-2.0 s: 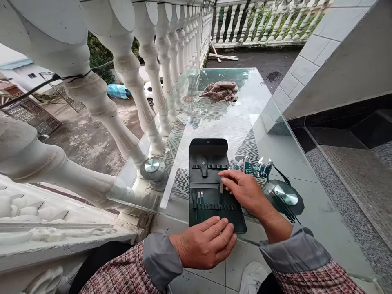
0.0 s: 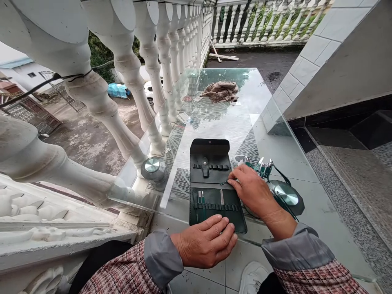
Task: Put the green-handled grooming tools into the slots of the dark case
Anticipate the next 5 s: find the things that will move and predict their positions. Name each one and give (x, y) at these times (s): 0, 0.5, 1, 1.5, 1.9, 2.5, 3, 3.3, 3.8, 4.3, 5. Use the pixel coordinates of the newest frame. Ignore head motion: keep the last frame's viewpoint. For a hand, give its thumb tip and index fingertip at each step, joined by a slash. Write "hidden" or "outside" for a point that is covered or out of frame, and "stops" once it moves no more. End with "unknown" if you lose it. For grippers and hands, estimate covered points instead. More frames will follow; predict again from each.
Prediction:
slim green-handled grooming tool: (228, 180) (232, 184) (234, 182) (218, 215) (207, 199) (210, 202) (231, 193) (230, 193) (230, 193) (228, 191) (226, 202)
left hand: (227, 253)/(236, 240) (227, 252)/(237, 239) (227, 249)/(234, 236) (217, 222)/(211, 230) (191, 203)/(199, 209) (199, 209)/(206, 216) (229, 255)/(234, 251) (227, 250)/(233, 243) (227, 250)/(232, 241) stops
right hand: (231, 179)/(231, 182) (234, 182)/(236, 186) (238, 183)/(240, 190) (228, 217)/(225, 224) (244, 194)/(240, 190) (221, 201)/(221, 199) (241, 180)/(240, 181) (233, 178)/(232, 180) (233, 178)/(233, 175) (229, 176)/(227, 180) (227, 191)/(224, 191)

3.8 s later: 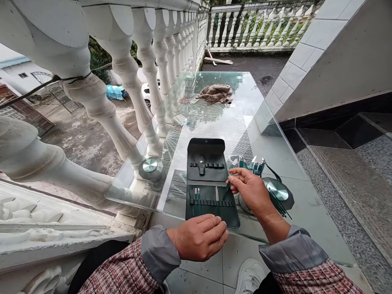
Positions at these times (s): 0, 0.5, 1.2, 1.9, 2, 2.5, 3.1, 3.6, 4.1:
slim green-handled grooming tool: (225, 190) (224, 188) (222, 199) stops
slim green-handled grooming tool: hidden hidden hidden hidden hidden hidden (271, 202) (272, 201) (267, 195)
right hand: (228, 176)/(228, 173) (224, 174)/(222, 178) (223, 188)/(220, 188) (254, 178)/(250, 172) (280, 177)/(278, 177) (275, 200)/(278, 204) (276, 200)/(279, 206) (280, 202)/(277, 205) (277, 201)/(273, 202)

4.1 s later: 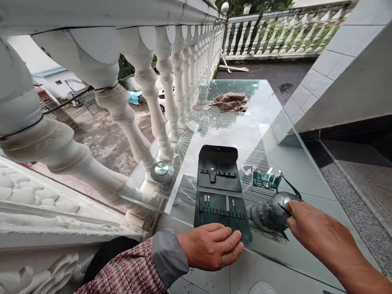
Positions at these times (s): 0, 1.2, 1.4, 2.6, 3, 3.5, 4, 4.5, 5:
slim green-handled grooming tool: (285, 210) (247, 189) (244, 191) (239, 204) (238, 209) stops
slim green-handled grooming tool: hidden hidden hidden hidden hidden hidden (290, 212) (284, 195) (244, 195)
right hand: (296, 218)/(291, 219) (244, 187)/(246, 173) (242, 188)/(243, 176) (239, 190)/(238, 194) (241, 197)/(239, 201) (306, 204)/(306, 209) (298, 213)/(300, 220) (285, 196)/(283, 189) (244, 187)/(245, 197)

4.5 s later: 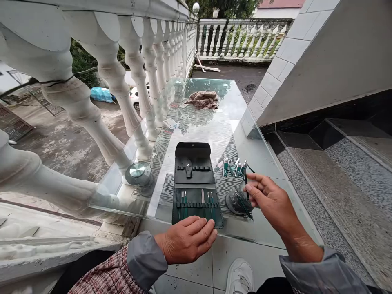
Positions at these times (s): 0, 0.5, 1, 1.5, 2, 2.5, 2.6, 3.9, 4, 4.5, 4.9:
slim green-handled grooming tool: (246, 183) (216, 188) (209, 186) (208, 192) (207, 192) (205, 195) (206, 196) (206, 201) stops
right hand: (246, 184)/(246, 177) (214, 181)/(216, 189) (206, 184)/(209, 185) (206, 187)/(208, 190) (205, 189)/(210, 194) (209, 181)/(205, 181) (209, 182)/(203, 183) (211, 184)/(203, 189) (210, 185)/(203, 190) (237, 173)/(232, 169) (261, 192)/(262, 195)

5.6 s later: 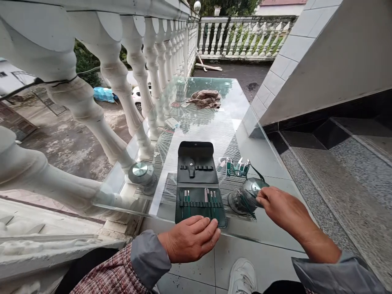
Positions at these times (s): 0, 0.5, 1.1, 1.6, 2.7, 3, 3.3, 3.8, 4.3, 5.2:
green-handled tool with small blade: (255, 198) (254, 198) (246, 179) (207, 178) (198, 190) (198, 194) (196, 199) (198, 203) stops
right hand: (261, 196)/(262, 203) (260, 198)/(262, 205) (245, 180)/(244, 172) (208, 179)/(207, 167) (196, 185)/(197, 176) (200, 182)/(196, 180) (198, 188)/(194, 189) (214, 180)/(208, 176) (256, 197)/(256, 200) (254, 201)/(252, 202)

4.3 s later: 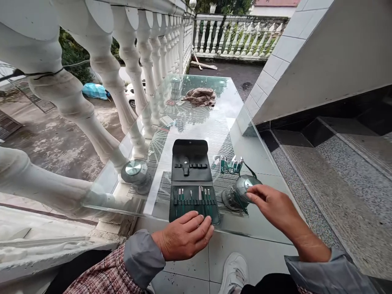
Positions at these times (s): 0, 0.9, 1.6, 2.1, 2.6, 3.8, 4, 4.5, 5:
thin green-handled pick: hidden hidden (240, 199) (239, 201) (227, 184) (189, 186) (189, 187) (188, 198) (189, 200)
right hand: (248, 194)/(248, 196) (246, 198)/(245, 199) (246, 200)/(245, 206) (242, 201)/(243, 208) (227, 183)/(226, 177) (187, 182)/(187, 172) (188, 183)/(185, 173) (187, 185)/(185, 188) (197, 183)/(190, 180)

